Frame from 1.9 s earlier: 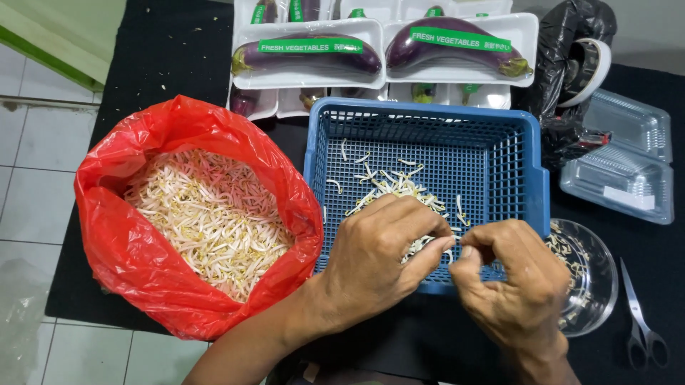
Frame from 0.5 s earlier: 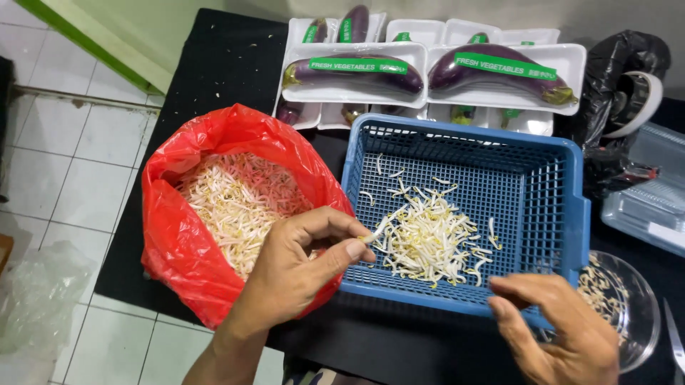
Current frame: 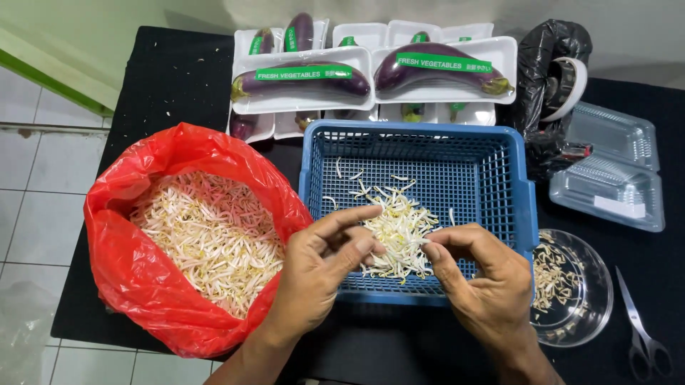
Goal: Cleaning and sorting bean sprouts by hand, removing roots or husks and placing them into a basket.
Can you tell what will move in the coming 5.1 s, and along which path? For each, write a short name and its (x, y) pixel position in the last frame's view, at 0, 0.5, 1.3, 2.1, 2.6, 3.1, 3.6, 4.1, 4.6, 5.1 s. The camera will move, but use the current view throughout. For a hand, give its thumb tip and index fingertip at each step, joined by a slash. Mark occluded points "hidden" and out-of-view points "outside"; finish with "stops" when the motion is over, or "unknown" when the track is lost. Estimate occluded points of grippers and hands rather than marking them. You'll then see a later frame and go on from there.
bean sprout: hidden hidden hidden hidden hidden hidden (316, 230) (371, 238) (393, 237) hidden
left hand: (374, 242)/(386, 217) (425, 235)/(429, 228) (427, 240)/(424, 238) (424, 248)/(424, 263) (225, 209)/(229, 206) (232, 206)/(229, 201) (309, 219)/(307, 217) (383, 241)/(374, 229) (384, 237)/(379, 233) (224, 208)/(215, 200)
right hand: (425, 249)/(427, 242) (434, 243)/(433, 240) (534, 279)/(537, 267) (491, 268)/(484, 276) (596, 277)/(599, 255) (546, 249)/(557, 215) (385, 262)/(381, 235) (381, 244)/(383, 233) (409, 250)/(410, 244) (522, 241)/(519, 231)

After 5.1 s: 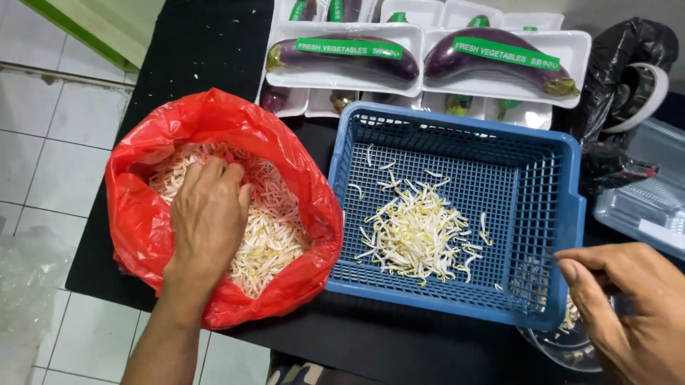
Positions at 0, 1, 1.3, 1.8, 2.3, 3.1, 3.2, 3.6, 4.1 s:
bean sprout: hidden (378, 223) (422, 246) (465, 262) hidden hidden hidden hidden hidden
pile of trimmed bean sprouts: (415, 232) (415, 232) (415, 232) (415, 232) (415, 232) (442, 222) (443, 221) (438, 214) (443, 228)
left hand: (247, 186)/(238, 177) (391, 233)/(387, 203) (437, 254)/(430, 213) (470, 269)/(469, 199) (471, 258)/(498, 223) (450, 268)/(449, 242) (447, 263)/(447, 230) (428, 251)/(456, 233) (426, 242)/(445, 220)
right hand: (566, 267)/(563, 254) (444, 274)/(443, 251) (433, 267)/(434, 253) (471, 270)/(475, 255) (575, 296)/(559, 307) (512, 276)/(490, 262) (499, 263)/(479, 260) (528, 263)/(503, 257) (486, 250)/(475, 248)

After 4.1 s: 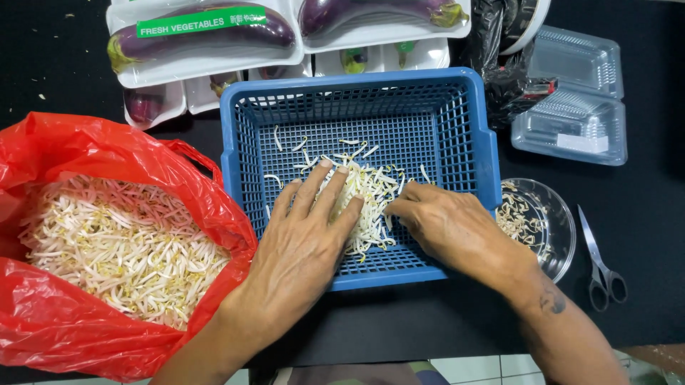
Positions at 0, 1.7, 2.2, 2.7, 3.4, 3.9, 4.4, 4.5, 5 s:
pile of trimmed bean sprouts: (364, 203) (348, 194) stops
small handful of bean sprouts: hidden (78, 254) (356, 266) (367, 233) (348, 243) (348, 243) (338, 236) (348, 235) (352, 244)
left hand: (343, 226)/(358, 197) (33, 246)/(62, 211) (352, 240)/(395, 275) (359, 227)/(372, 274) (347, 212)/(394, 204) (290, 192)/(389, 181) (295, 195)/(370, 177) (332, 209)/(373, 190) (388, 239)/(394, 232)
right hand: (413, 212)/(404, 212) (520, 168)/(516, 143) (381, 246)/(366, 211) (373, 239)/(369, 228) (533, 222)/(523, 249) (423, 278)/(425, 251) (360, 245)/(374, 252) (375, 245)/(386, 254) (392, 247)/(396, 234)

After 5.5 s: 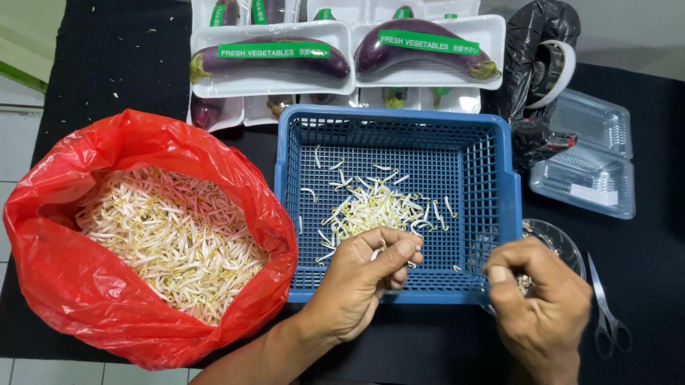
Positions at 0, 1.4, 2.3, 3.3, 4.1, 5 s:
small handful of bean sprouts: (382, 251) (380, 243) (386, 247) (390, 249) (385, 262) (401, 258)
left hand: (412, 244)/(419, 243) (411, 246)/(408, 223) (385, 226)/(419, 218) (383, 224)/(425, 221) (356, 211)/(430, 229) (391, 239)/(424, 234)
right hand: (497, 265)/(489, 282) (420, 247)/(427, 247) (529, 268)/(531, 265) (497, 269)/(505, 257) (410, 247)/(414, 226) (414, 256)/(415, 241)

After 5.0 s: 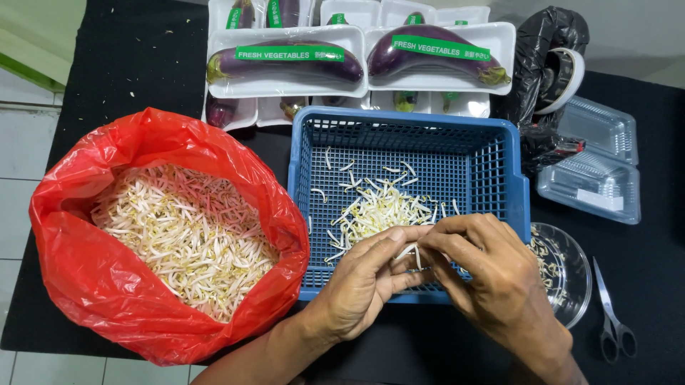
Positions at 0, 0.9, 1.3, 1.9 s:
small handful of bean sprouts: (410, 253) (429, 249) stops
left hand: (401, 234)/(433, 231) (424, 250)/(431, 236) (429, 254)/(430, 236) (431, 252)/(432, 239)
right hand: (423, 251)/(425, 236) (449, 257)/(449, 253) (438, 252)/(444, 248) (433, 252)/(436, 249)

